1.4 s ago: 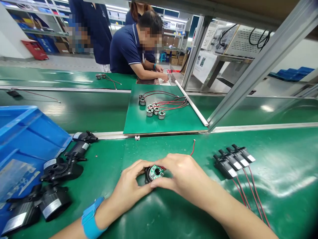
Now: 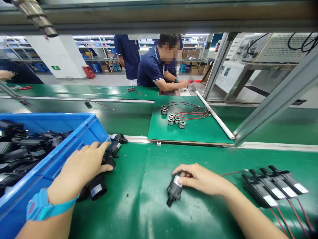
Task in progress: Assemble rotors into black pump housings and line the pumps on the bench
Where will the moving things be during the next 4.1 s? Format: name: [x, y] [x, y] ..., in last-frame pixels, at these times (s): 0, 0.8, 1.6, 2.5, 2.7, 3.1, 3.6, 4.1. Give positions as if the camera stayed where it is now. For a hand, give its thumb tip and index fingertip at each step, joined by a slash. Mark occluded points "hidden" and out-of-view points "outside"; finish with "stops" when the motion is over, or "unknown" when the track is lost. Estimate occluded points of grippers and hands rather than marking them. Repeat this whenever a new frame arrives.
black pump housing: [175, 189] [176, 205] stops
black pump housing: [107, 161] [152, 164] [162, 169] [164, 168] [164, 169] [163, 168] [169, 189] [167, 193]
black pump housing: [113, 149] [113, 149] [113, 149] [113, 149] [113, 149] [113, 149] [122, 152] [158, 163]
rotor with green board and red wire: [182, 124] [183, 125] [166, 168] [163, 164] [162, 165] hidden hidden hidden
left hand: [110, 157]/[108, 145] [154, 168]/[160, 158] [168, 177]/[167, 164] [163, 174]/[168, 171] [161, 176]/[168, 174] [155, 159]/[156, 148] [124, 152]/[125, 145] [162, 168]/[162, 156]
right hand: [180, 181]/[174, 176] [185, 127]/[182, 120] [164, 177]/[164, 162] [163, 178]/[162, 166] [163, 179]/[161, 167] [169, 167]/[165, 155] [179, 194]/[171, 182] [175, 125]/[173, 118]

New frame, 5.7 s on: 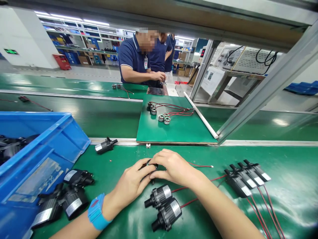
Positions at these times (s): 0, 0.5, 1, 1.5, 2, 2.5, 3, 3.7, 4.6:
black pump housing: [151, 169] [155, 166] [156, 190] stops
black pump housing: [105, 146] [115, 149] [120, 151] [147, 163] [147, 165] [148, 167] [148, 168] [155, 167] [152, 176]
rotor with green board and red wire: [167, 120] [167, 120] [167, 120] [168, 120] [151, 159] [151, 163] [149, 162] hidden hidden
left hand: [150, 175]/[157, 170] [128, 150]/[122, 137] [121, 153]/[116, 146] [148, 166]/[148, 153] [153, 169]/[148, 148] [153, 170]/[149, 148] [150, 172]/[155, 166] [148, 170]/[150, 158] unknown
right hand: [149, 180]/[149, 167] [159, 165]/[155, 153] [162, 165]/[159, 159] [168, 123]/[167, 121] [153, 166]/[154, 153] [150, 172]/[151, 154] [150, 179]/[148, 163] [158, 163]/[153, 158] [166, 123]/[164, 115]

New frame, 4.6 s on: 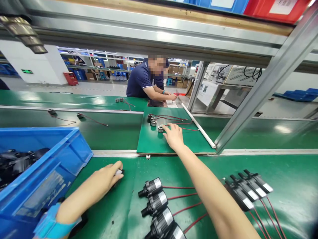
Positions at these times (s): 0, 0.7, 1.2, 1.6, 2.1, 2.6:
black pump housing: [175, 234] [175, 234] [175, 234] [175, 234] [175, 234] outside
black pump housing: [160, 224] [160, 224] [160, 224] [160, 224] [160, 224] [164, 217]
black pump housing: hidden [146, 166] [146, 169] [146, 167] [156, 163] [148, 175]
rotor with green board and red wire: [161, 129] [150, 161] [148, 165] [146, 163] hidden hidden
right hand: [165, 134]/[163, 126] [153, 165]/[148, 155] [148, 174]/[144, 158] [145, 171]/[144, 161] [151, 166]/[148, 162] [208, 222]/[186, 172]

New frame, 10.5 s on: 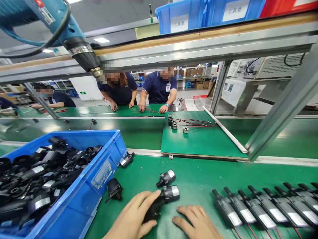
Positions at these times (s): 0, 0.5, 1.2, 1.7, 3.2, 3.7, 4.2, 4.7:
black pump housing: [152, 210] [187, 218] [166, 180] [171, 186] [171, 195] [181, 197] [181, 203] [181, 203]
black pump housing: [169, 194] [152, 178] [152, 178] [152, 178] [152, 178] [157, 174] [172, 186] hidden
rotor with green board and red wire: [186, 130] [186, 130] [185, 130] [187, 171] [174, 198] hidden hidden hidden
left hand: [150, 218]/[159, 193] outside/[200, 210] [170, 192]/[171, 176] [176, 197]/[176, 180] [179, 204]/[184, 206] [157, 174]/[154, 168] [170, 189]/[174, 177] unknown
right hand: [179, 238]/[175, 220] [171, 194]/[163, 173] [185, 130]/[185, 126] [190, 173]/[186, 158] [179, 207]/[173, 193] [190, 198]/[183, 189] [178, 135]/[177, 133] [174, 131]/[174, 130]

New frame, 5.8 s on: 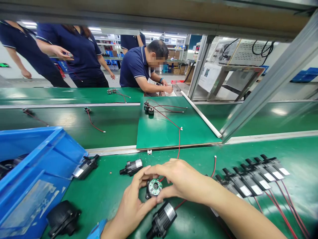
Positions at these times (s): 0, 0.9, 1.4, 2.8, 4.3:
black pump housing: [151, 190] [152, 189] [155, 207] stops
black pump housing: [132, 167] [132, 167] [137, 172] [143, 177] [144, 183]
rotor with green board and red wire: [151, 112] [151, 112] [151, 112] [141, 163] [144, 179]
left hand: [158, 195]/[149, 170] [153, 190]/[154, 179] [141, 175]/[139, 165] [149, 181]/[142, 160] [147, 186]/[149, 179]
right hand: [155, 204]/[143, 175] [155, 190]/[150, 178] [163, 204]/[159, 192] [152, 167]/[150, 162] [147, 188]/[144, 175]

